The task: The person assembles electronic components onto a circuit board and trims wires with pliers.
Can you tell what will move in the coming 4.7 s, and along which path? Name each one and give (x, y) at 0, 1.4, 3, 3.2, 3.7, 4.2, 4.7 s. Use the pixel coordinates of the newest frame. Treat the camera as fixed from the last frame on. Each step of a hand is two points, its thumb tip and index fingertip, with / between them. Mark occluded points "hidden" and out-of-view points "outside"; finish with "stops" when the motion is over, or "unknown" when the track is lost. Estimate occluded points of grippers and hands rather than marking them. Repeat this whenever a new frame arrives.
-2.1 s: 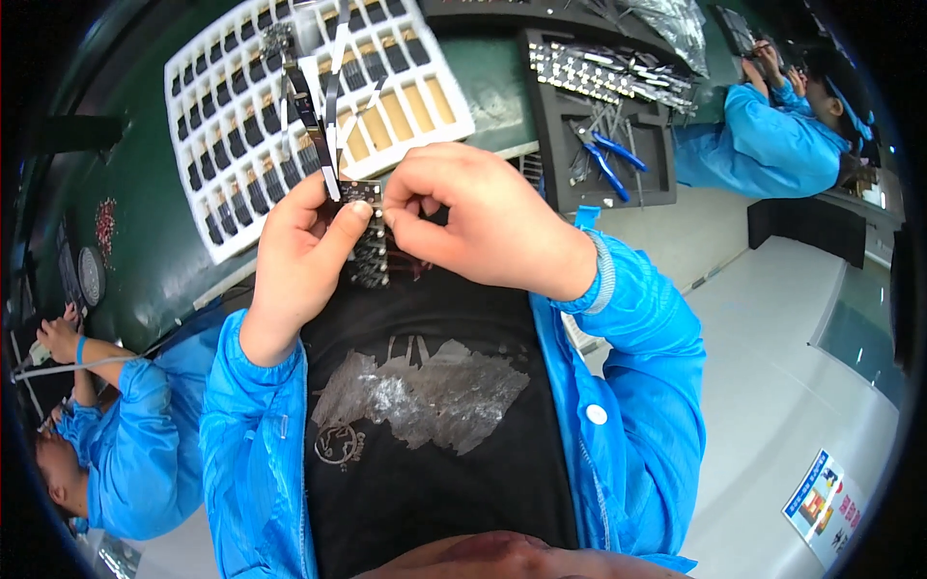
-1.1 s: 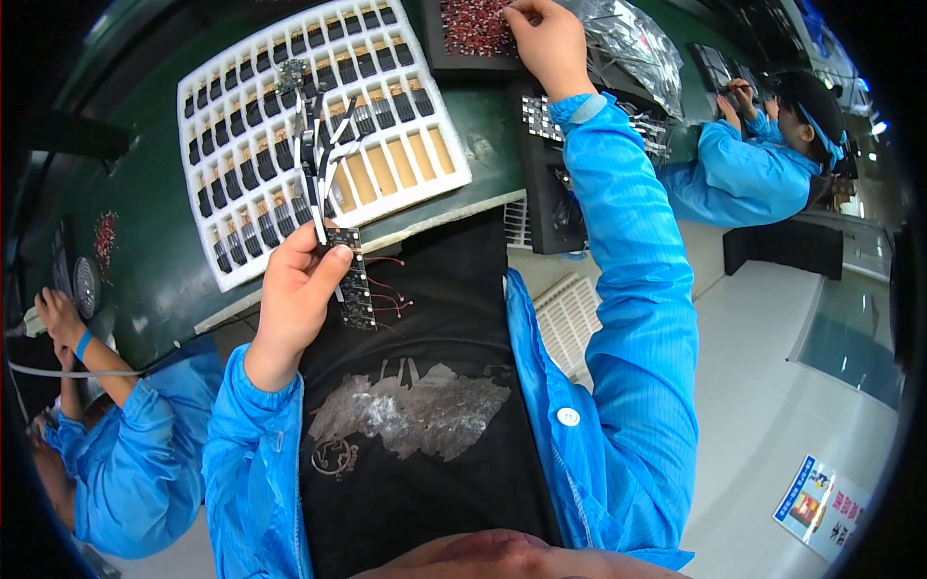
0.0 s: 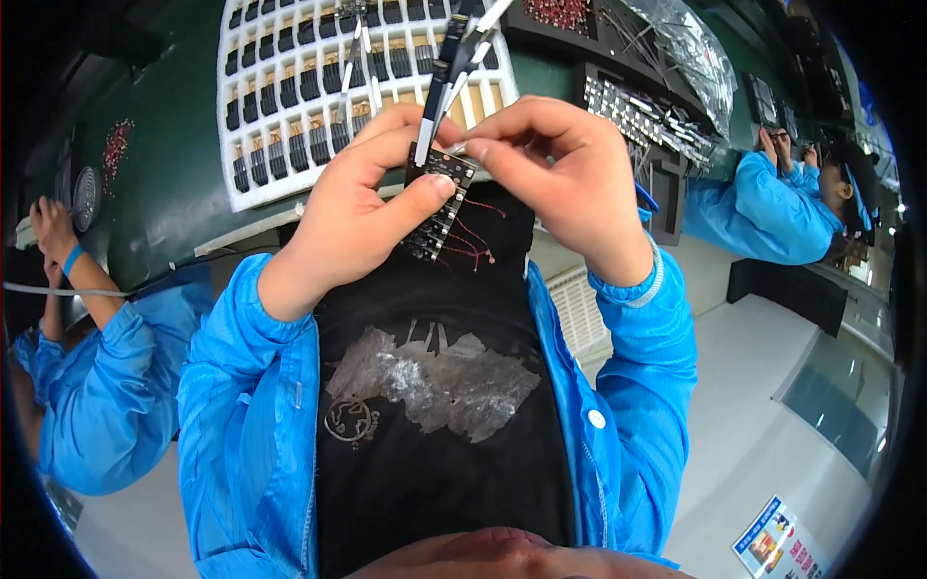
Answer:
long circuit board strip with ribbon cables: (437, 203) (428, 256) (420, 243) stops
small component with red wire: (461, 148) (439, 185) (462, 209) (463, 207) (453, 203) stops
left hand: (441, 186)/(457, 159) (408, 208)/(440, 185) (428, 212)/(442, 195) (427, 212)/(441, 195) (412, 206)/(440, 180) (411, 208)/(436, 175) (411, 208)/(433, 178)
right hand: (478, 149)/(479, 140) (447, 190)/(439, 179) (469, 225)/(470, 225) (476, 219)/(469, 221) (466, 212)/(459, 215) (458, 213)/(458, 219) (456, 213)/(460, 219)

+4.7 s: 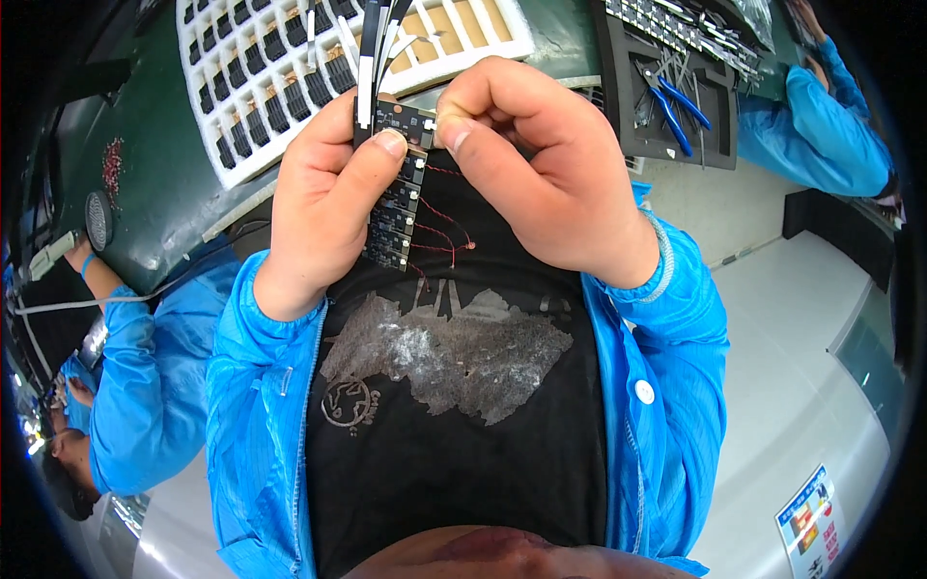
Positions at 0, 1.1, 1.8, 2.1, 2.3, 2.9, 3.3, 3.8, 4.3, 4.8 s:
long circuit board strip with ribbon cables: (397, 185) (416, 177) (416, 179) (424, 177) (450, 125) (681, 41) (709, 29) stops
small component with red wire: (435, 126) (429, 126) (428, 129) (451, 139) hidden hidden hidden hidden hidden hidden
small circuit board with ribbon cable: hidden hidden hidden hidden hidden outside outside (138, 87) (245, 93) (203, 96)
left hand: (391, 141)/(417, 101) (386, 137)/(396, 110) (385, 137)/(389, 124) (416, 143)/(429, 124) (466, 135)/(469, 120) outside outside (125, 97)/(135, 83) (238, 95)/(237, 84) (193, 93)/(202, 97)
right hand: (445, 136)/(454, 144) (449, 136)/(453, 131) (448, 137)/(451, 129) (465, 152)/(479, 148) (493, 157)/(501, 144) (735, 68)/(724, 71) (626, 11)/(648, 21) outside outside (433, 117)/(408, 73)

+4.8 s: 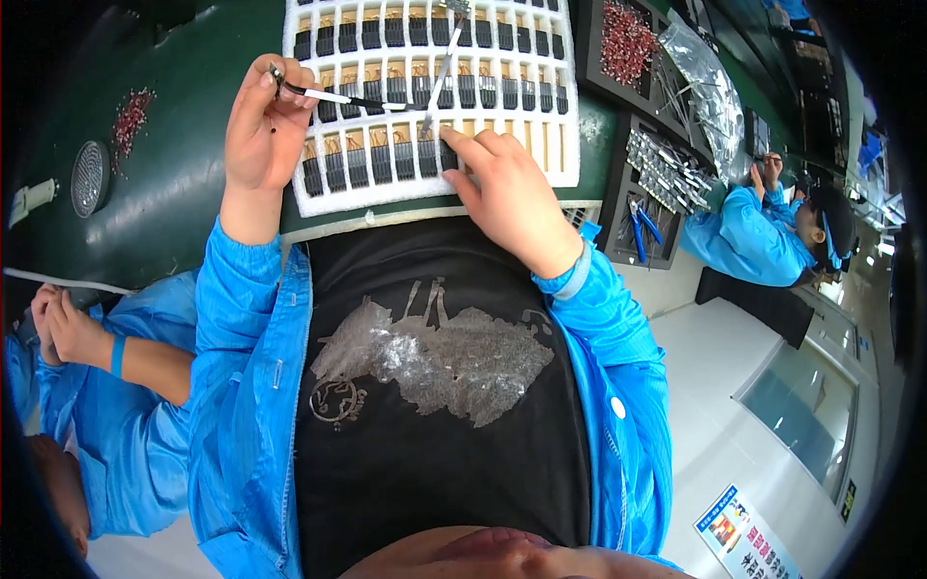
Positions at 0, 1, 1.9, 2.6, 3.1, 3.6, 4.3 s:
small circuit board with ribbon cable: (278, 80) (319, 71) (298, 77) (328, 87) (353, 120) (340, 120) (396, 118)
small black module: (449, 155) (424, 167) (431, 159) (522, 90) (530, 88) (518, 82) (514, 81)
left hand: (272, 72)/(276, 80) (305, 71)/(312, 67) (289, 77)/(295, 77) (320, 79)/(320, 83) (357, 116)/(343, 120) (336, 127)/(338, 121) (398, 130)/(400, 113)
right hand: (457, 177)/(453, 137) (472, 157)/(451, 152) (473, 154)/(451, 155) (512, 93)/(512, 72) (511, 102)/(521, 76) (527, 97)/(502, 85) (509, 97)/(517, 94)

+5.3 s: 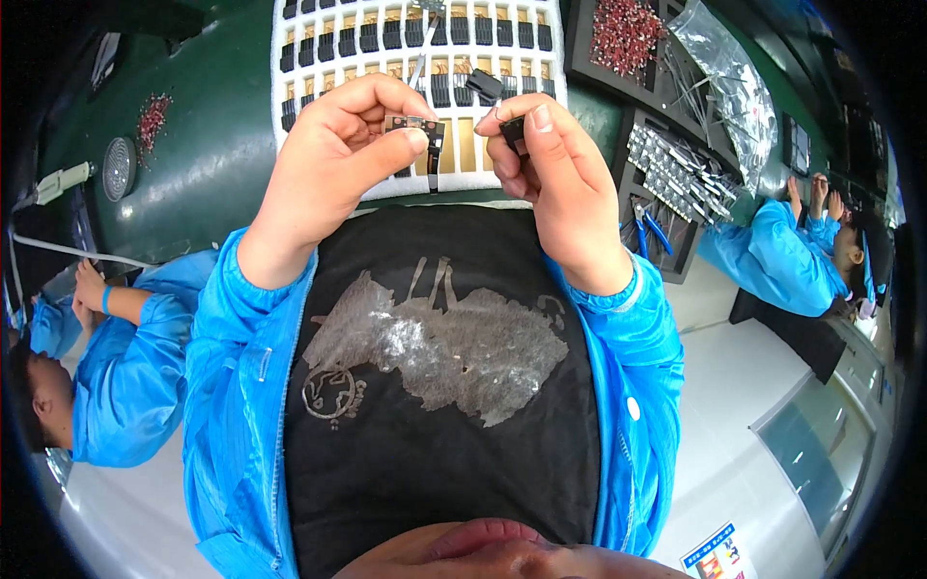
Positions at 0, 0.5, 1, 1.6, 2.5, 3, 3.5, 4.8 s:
small circuit board with ribbon cable: (417, 132) (427, 135) (428, 143) (420, 153) (422, 143) (342, 15) hidden hidden
small black module: (514, 133) (527, 155) (508, 170) (490, 166) (483, 161) (371, 94) hidden hidden
left hand: (418, 140)/(430, 116) (426, 143)/(439, 121) (432, 154)/(441, 133) (427, 162)/(421, 158) (419, 157)/(417, 151) (336, 29)/(335, 20) unknown
right hand: (518, 115)/(484, 130) (485, 153)/(480, 143) (473, 179)/(471, 166) (469, 186)/(464, 179) (459, 176)/(463, 171) (462, 134)/(464, 48) (500, 147)/(495, 111) (489, 90)/(495, 86)

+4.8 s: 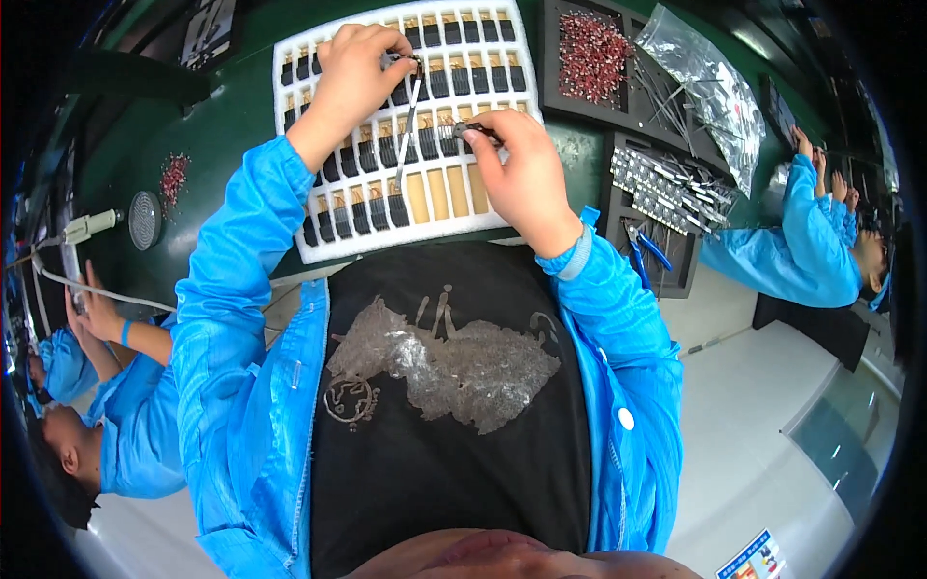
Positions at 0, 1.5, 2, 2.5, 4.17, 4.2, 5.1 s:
long circuit board strip with ribbon cables: (662, 191) (662, 191) (662, 191) (662, 191) (662, 191) (662, 191) (670, 208)
small circuit board with ribbon cable: (407, 62) (423, 164) (423, 169) (422, 159) hidden hidden hidden
small black module: (482, 133) (504, 178) (498, 174) (483, 171) hidden hidden hidden
blue-handled cutting pliers: (643, 250) hidden hidden hidden (640, 254) (639, 252) (717, 292)
left hand: (407, 62)/(399, 54) (412, 172)/(418, 152) (411, 172)/(417, 159) (423, 169)/(423, 153) (589, 172)/(604, 153) (604, 177)/(621, 156) (621, 188)/(634, 168)
right hand: (473, 138)/(478, 134) (460, 182)/(464, 176) (461, 180)/(465, 178) (455, 178)/(464, 173) (632, 270)/(655, 255) (628, 268)/(651, 252) (723, 308)/(712, 294)

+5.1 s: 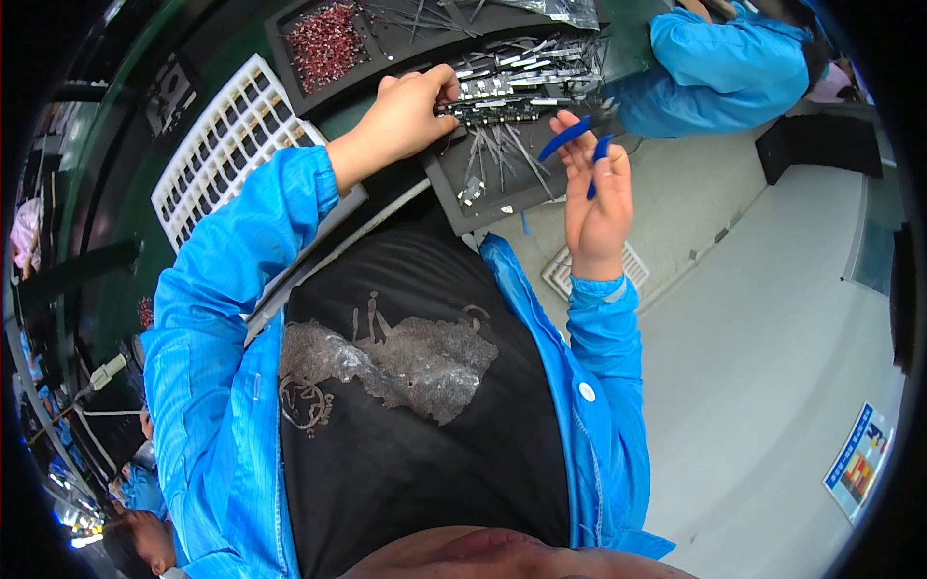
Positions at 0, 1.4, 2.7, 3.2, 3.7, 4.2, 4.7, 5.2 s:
long circuit board strip with ribbon cables: (500, 104) (456, 123) (427, 119) (437, 117) (443, 120) (448, 114) (450, 117) (444, 149)
blue-handled cutting pliers: (579, 143) (527, 146) (488, 182) (492, 190) (488, 203) (493, 190) (491, 184) (483, 202)
left hand: (452, 122)/(451, 97) (452, 123)/(443, 122) (420, 124)/(406, 114) (436, 146)/(433, 141) (437, 152)/(429, 150) (447, 150)/(439, 143) (445, 147)/(437, 141) (441, 144)/(449, 140)
right hand: (612, 155)/(588, 150) (503, 148)/(508, 123) (491, 199)/(503, 148) (486, 201)/(500, 159) (474, 208)/(472, 182) (481, 197)/(502, 155) (481, 197)/(503, 156) (467, 208)/(457, 197)

